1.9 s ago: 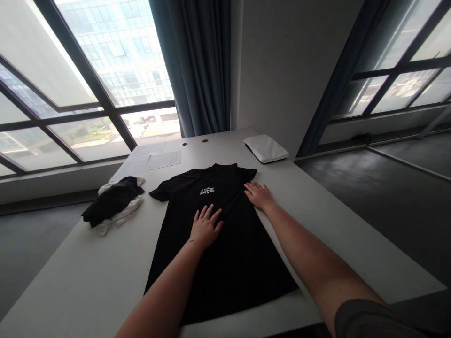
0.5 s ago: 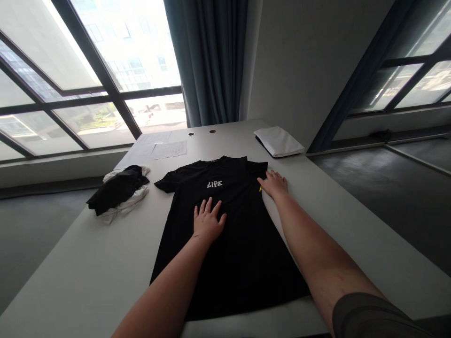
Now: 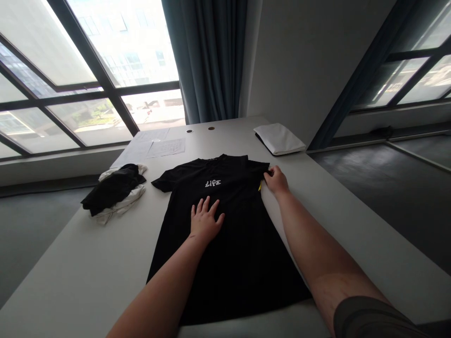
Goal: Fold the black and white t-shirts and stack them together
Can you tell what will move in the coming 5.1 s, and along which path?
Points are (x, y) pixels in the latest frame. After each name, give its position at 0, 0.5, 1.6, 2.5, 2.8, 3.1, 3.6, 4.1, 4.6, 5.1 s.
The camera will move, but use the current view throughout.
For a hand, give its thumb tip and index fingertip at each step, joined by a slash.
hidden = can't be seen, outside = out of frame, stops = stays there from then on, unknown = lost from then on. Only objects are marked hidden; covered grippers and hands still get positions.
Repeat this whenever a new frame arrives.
right hand: (265, 173)/(268, 170) (257, 172)/(257, 167) (258, 167)/(257, 156) (237, 180)/(241, 170) (249, 176)/(244, 176) (254, 185)/(251, 181) (260, 182)/(255, 180) (259, 182)/(254, 178) (246, 196)/(246, 183) (228, 174)/(231, 164)

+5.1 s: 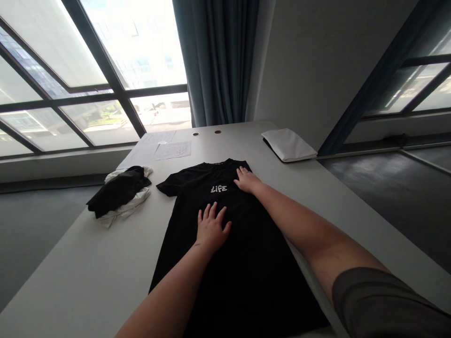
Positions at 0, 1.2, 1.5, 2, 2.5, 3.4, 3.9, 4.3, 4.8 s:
left hand: (229, 222)/(226, 207) (231, 221)/(227, 206) (231, 220)/(227, 206) (231, 220)/(227, 205) (231, 220)/(226, 205) (236, 200)/(230, 192) (236, 185)/(233, 179) (249, 196)/(252, 188) (252, 196)/(253, 189)
right hand: (234, 180)/(238, 169) (208, 173)/(211, 166) unknown

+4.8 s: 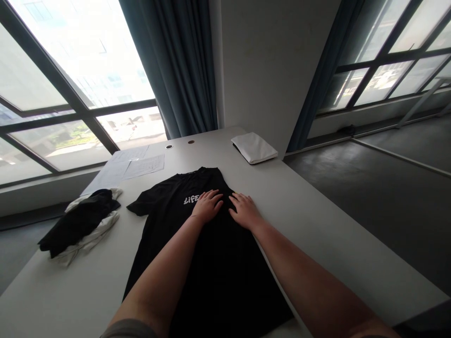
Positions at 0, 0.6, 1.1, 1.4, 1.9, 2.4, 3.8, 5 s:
left hand: (222, 202)/(223, 195) (227, 182)/(221, 175) (206, 184)/(203, 178) (175, 198)/(171, 191) (136, 216)/(131, 211) (139, 217)/(140, 215) (142, 217)/(141, 215) (139, 218)/(138, 210)

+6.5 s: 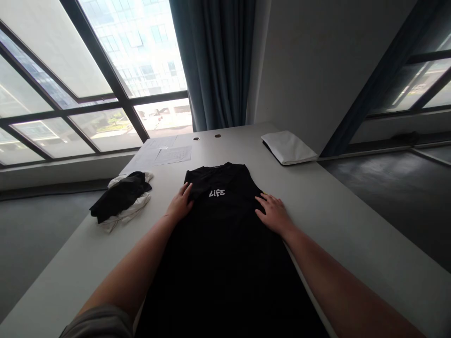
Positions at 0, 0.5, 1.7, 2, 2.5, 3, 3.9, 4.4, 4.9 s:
left hand: (192, 201)/(194, 185) (188, 207)/(190, 204) (176, 204)/(178, 202) (174, 206)/(179, 204) (174, 209)/(181, 206) (184, 208)/(187, 206) (194, 214)/(192, 201) (202, 179)/(195, 174) (201, 176)/(195, 170)
right hand: (258, 209)/(256, 198) (258, 209)/(256, 198) (259, 209)/(256, 198) (259, 209)/(256, 198) (259, 209)/(255, 198) (255, 213)/(249, 204) (244, 227)/(239, 212) (240, 232)/(234, 215) (240, 232)/(233, 215)

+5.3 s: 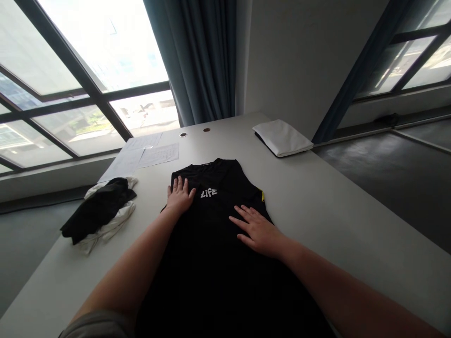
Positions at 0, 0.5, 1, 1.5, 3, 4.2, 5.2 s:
black t-shirt with white logo: (216, 237) (216, 237) (216, 237) (216, 237) (214, 253) (213, 257) (226, 238)
left hand: (193, 190)/(185, 180) (163, 246)/(158, 228) (172, 253)/(166, 233) (183, 313)/(177, 283) outside outside/(131, 336) unknown
right hand: (238, 235)/(229, 217) (237, 234)/(229, 217) (240, 259)/(227, 238) (257, 295)/(248, 264) outside (225, 247)/(229, 248) (171, 184)/(171, 182)

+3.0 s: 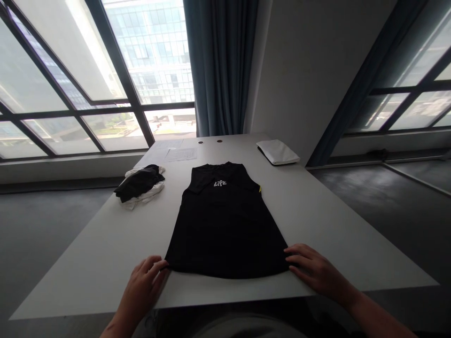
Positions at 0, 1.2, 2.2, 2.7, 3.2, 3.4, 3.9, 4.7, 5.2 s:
black t-shirt with white logo: (223, 216) (223, 217) (229, 219) (229, 217) (233, 216) (230, 209) stops
left hand: (164, 270)/(167, 265) (166, 259)/(167, 253) unknown
right hand: (291, 266)/(286, 263) (233, 207)/(235, 210) (191, 175)/(191, 174) (202, 166)/(202, 168) (213, 175)/(214, 170) (212, 175)/(215, 169) (202, 173)/(205, 167) (221, 162)/(222, 157) (243, 172)/(239, 168)

